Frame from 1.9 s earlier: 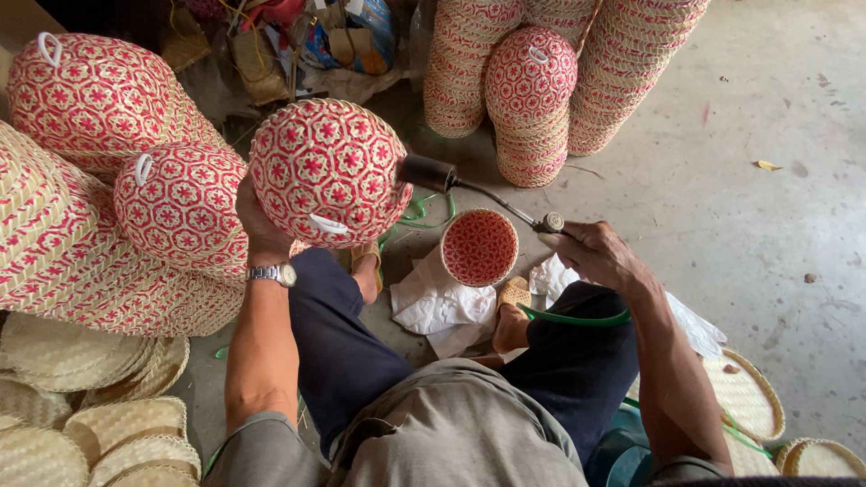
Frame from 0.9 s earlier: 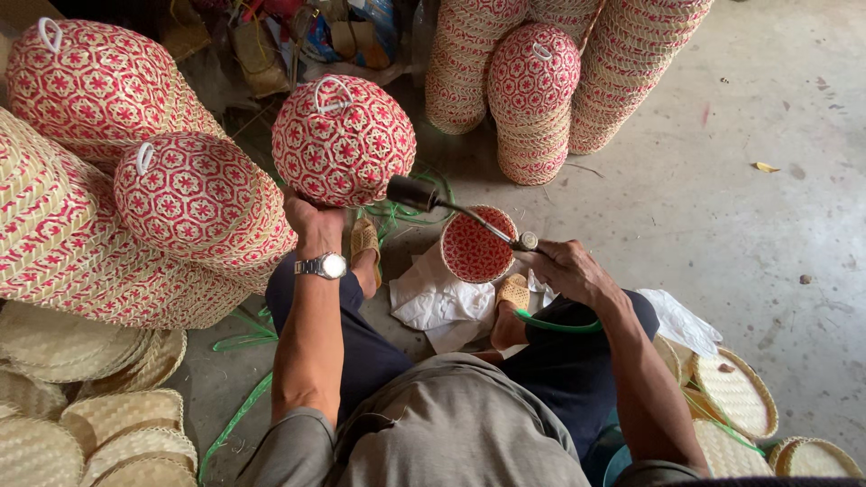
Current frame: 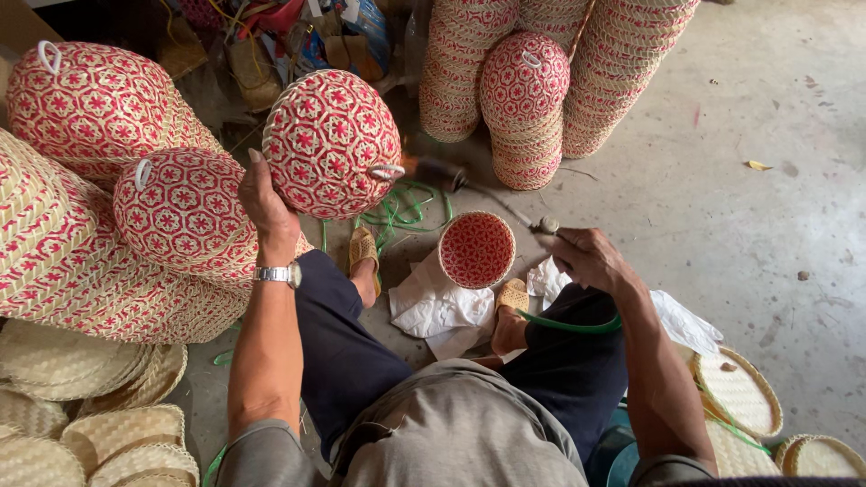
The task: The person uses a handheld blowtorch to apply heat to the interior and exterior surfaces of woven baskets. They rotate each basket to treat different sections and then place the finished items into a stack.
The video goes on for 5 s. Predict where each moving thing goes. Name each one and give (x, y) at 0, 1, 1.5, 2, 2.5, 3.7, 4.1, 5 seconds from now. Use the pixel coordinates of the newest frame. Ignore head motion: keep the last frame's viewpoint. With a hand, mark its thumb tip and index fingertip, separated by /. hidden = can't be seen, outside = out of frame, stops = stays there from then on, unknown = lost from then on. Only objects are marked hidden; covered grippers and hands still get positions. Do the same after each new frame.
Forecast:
handheld blowtorch with green hose: (507, 206) (494, 182) (483, 216) (497, 219) (506, 193) (490, 136) (495, 153) (456, 216)
red-patterned woven dome basket: (332, 145) (375, 162) (360, 161) (351, 162) (378, 177) (414, 186) (459, 248) (403, 186)
left hand: (252, 154)/(275, 176) (354, 198)/(363, 194) (331, 178)/(337, 173) (289, 173)/(303, 160) (359, 202)/(364, 197) (460, 258)/(460, 233) (400, 231)/(385, 208) (380, 241)/(374, 221)
right hand: (543, 241)/(554, 263) (524, 217)/(543, 244) (517, 248)/(521, 251) (532, 244)/(554, 273) (542, 224)/(558, 253) (475, 208)/(500, 218) (507, 213)/(524, 210) (478, 255)/(489, 256)

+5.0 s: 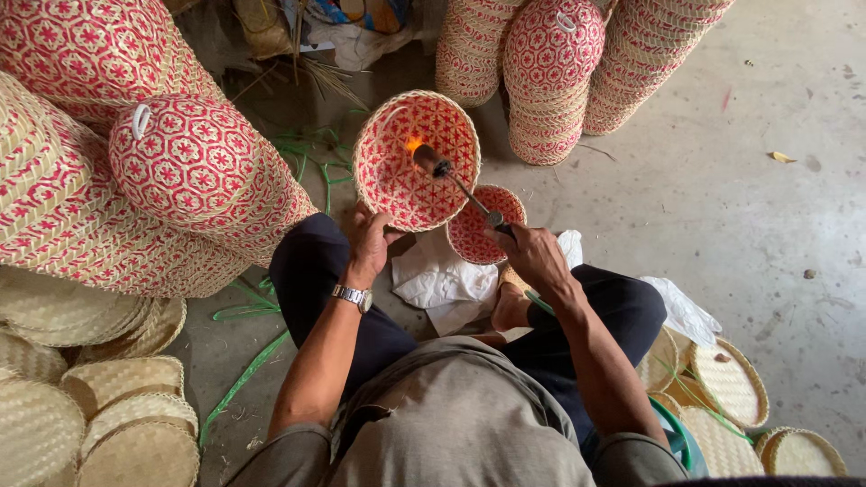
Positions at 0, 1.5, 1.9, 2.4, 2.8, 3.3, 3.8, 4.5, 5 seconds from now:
handheld blowtorch with green hose: (471, 196) (499, 182) (503, 185) (512, 170) (512, 172) (470, 217) (460, 210) (469, 186) (485, 196)
red-patterned woven dome basket: (417, 160) (361, 136) (366, 132) (384, 140) (403, 163) (430, 166) (429, 167) (423, 179) (403, 139)
left hand: (389, 216)/(383, 195) (357, 199)/(335, 180) (356, 193)/(336, 176) (357, 195)/(346, 172) (359, 184)/(360, 177) (381, 183)/(383, 191) (381, 189)/(384, 188) (378, 196)/(375, 190) (373, 193)/(354, 168)
right hand: (491, 240)/(501, 241) (521, 227)/(538, 236) (526, 224)/(540, 234) (534, 217)/(548, 229) (537, 214)/(548, 226) (495, 243)/(505, 246) (491, 242)/(501, 245) (502, 231)/(509, 233) (507, 232)/(533, 242)

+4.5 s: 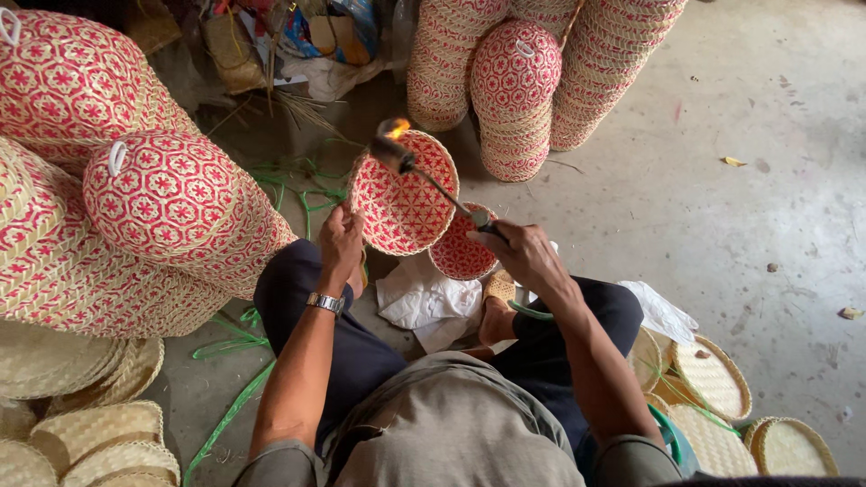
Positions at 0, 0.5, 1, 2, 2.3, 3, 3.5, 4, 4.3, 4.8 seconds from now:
handheld blowtorch with green hose: (448, 196) (464, 205) (462, 179) (514, 184) (511, 182) (499, 146) (478, 149) (489, 147) (494, 154) (488, 203)
red-patterned woven dome basket: (403, 192) (382, 153) (380, 172) (152, 183) stops
red-patterned woven dome basket: (465, 243) (465, 243) (465, 243) (465, 243) (465, 243) (465, 243) (459, 244) (441, 219) (418, 173) (346, 186)
left hand: (360, 210)/(357, 204) (355, 207)/(335, 183) (356, 225)/(355, 208) (153, 237)/(117, 203) (199, 226)/(110, 195) (374, 240)/(362, 213) (505, 275)/(498, 259) (451, 232)/(445, 230) (401, 182)/(391, 176) (277, 161)/(277, 196)
right hand: (482, 238)/(489, 240) (487, 239)/(513, 247) (499, 235)/(510, 247) (526, 232)/(532, 257) (523, 230)/(531, 257) (507, 201)/(516, 213) (493, 197)/(504, 199) (498, 197)/(511, 196) (507, 197)/(517, 203) (526, 235)/(534, 255)

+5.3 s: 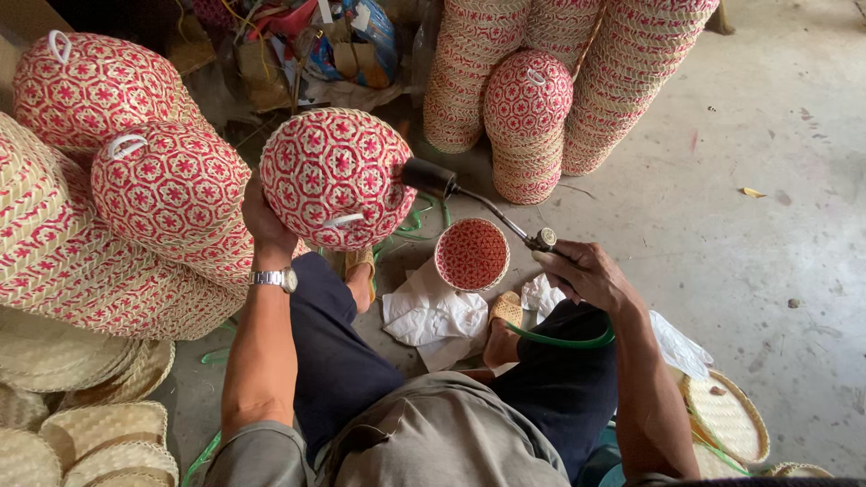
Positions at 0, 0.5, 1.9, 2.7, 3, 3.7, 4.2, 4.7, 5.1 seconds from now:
handheld blowtorch with green hose: (499, 214) (499, 219) (496, 206) (502, 195) (482, 206) (495, 201) (496, 217) (502, 222) (521, 223)
red-patterned woven dome basket: (337, 179) (337, 160) (368, 189) (376, 178) (391, 175) (356, 162) (355, 158) (354, 140) (353, 143)
left hand: (252, 169)/(275, 157) (269, 179)/(290, 157) (315, 172)/(316, 195) (327, 188)/(339, 193) (360, 195)/(366, 187) (315, 190)/(324, 180) (298, 189)/(307, 175) (292, 184)/(301, 169) (267, 159)/(281, 153)
right hand: (539, 253)/(547, 275) (534, 262)/(546, 288) (539, 240)/(557, 268) (542, 231)/(560, 258) (524, 237)/(527, 249) (531, 242)/(535, 253) (540, 257)/(544, 274) (549, 262)/(550, 280) (567, 262)/(582, 289)

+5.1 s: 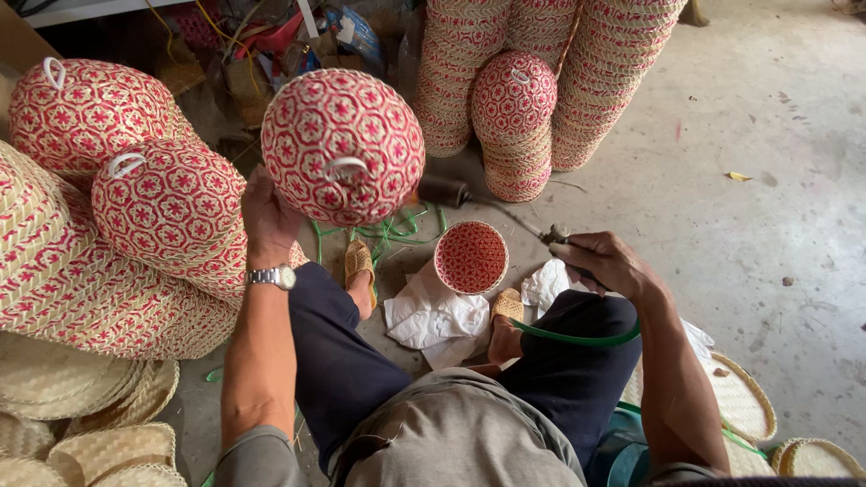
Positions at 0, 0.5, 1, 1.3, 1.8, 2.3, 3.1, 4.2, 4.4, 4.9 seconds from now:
handheld blowtorch with green hose: (510, 214) (525, 184) (526, 188) (498, 171) (511, 199) (512, 178) (491, 138) (452, 222) (445, 239) (455, 229)
red-patterned woven dome basket: (342, 146) (363, 178) (348, 148) (382, 169) (370, 156) (361, 151) (433, 214) (417, 194) (405, 186) (368, 170)
left hand: (258, 166)/(272, 160) (297, 162)/(311, 163) (270, 170)/(282, 163) (330, 186)/(341, 176) (342, 181)/(354, 186) (387, 223)/(383, 224) (480, 260)/(465, 226) (386, 241)/(385, 223) (381, 237)/(366, 217) (368, 231)/(346, 216)
right hand: (558, 249)/(573, 275) (573, 218)/(581, 249) (568, 222)/(568, 247) (542, 206)/(548, 227) (552, 232)/(563, 258) (543, 214)/(557, 240) (490, 199)/(508, 207) (477, 255)/(489, 257) (474, 266)/(479, 263) (485, 268)/(492, 265)

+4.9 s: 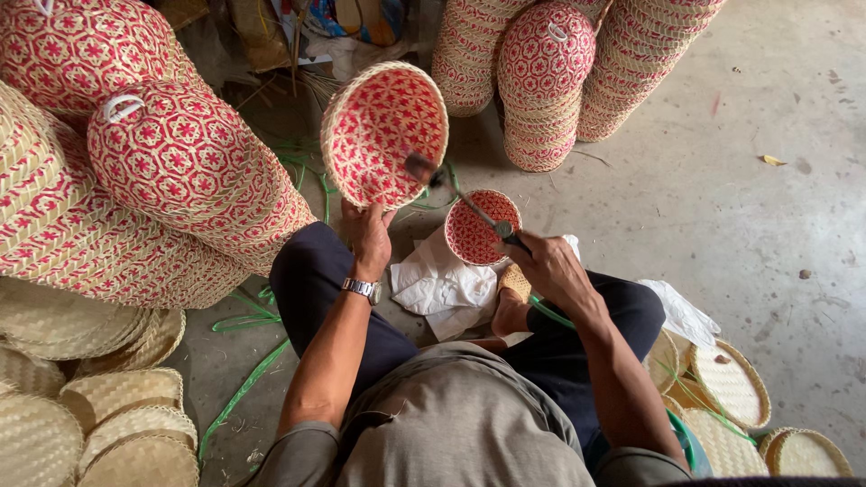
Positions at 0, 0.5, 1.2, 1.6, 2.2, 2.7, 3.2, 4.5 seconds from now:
handheld blowtorch with green hose: (474, 207) (489, 200) (462, 202) (527, 185) (518, 158) (510, 181) (472, 183) (540, 162)
red-patterned woven dome basket: (384, 135) (361, 130) (408, 144) (392, 132) (409, 153) (416, 161) (451, 168) (133, 148)
left hand: (380, 201)/(358, 184) (376, 199)/(346, 182) (391, 206)/(380, 185) (347, 167)/(345, 167) (355, 165)/(353, 184) (369, 172)/(367, 181) (397, 185)/(401, 185) (124, 199)/(82, 164)
right hand: (503, 251)/(509, 247) (514, 246)/(524, 246) (490, 238)/(490, 230) (550, 233)/(561, 243) (542, 209)/(553, 231) (532, 220)/(541, 236) (506, 230)/(509, 225) (554, 222)/(553, 245)

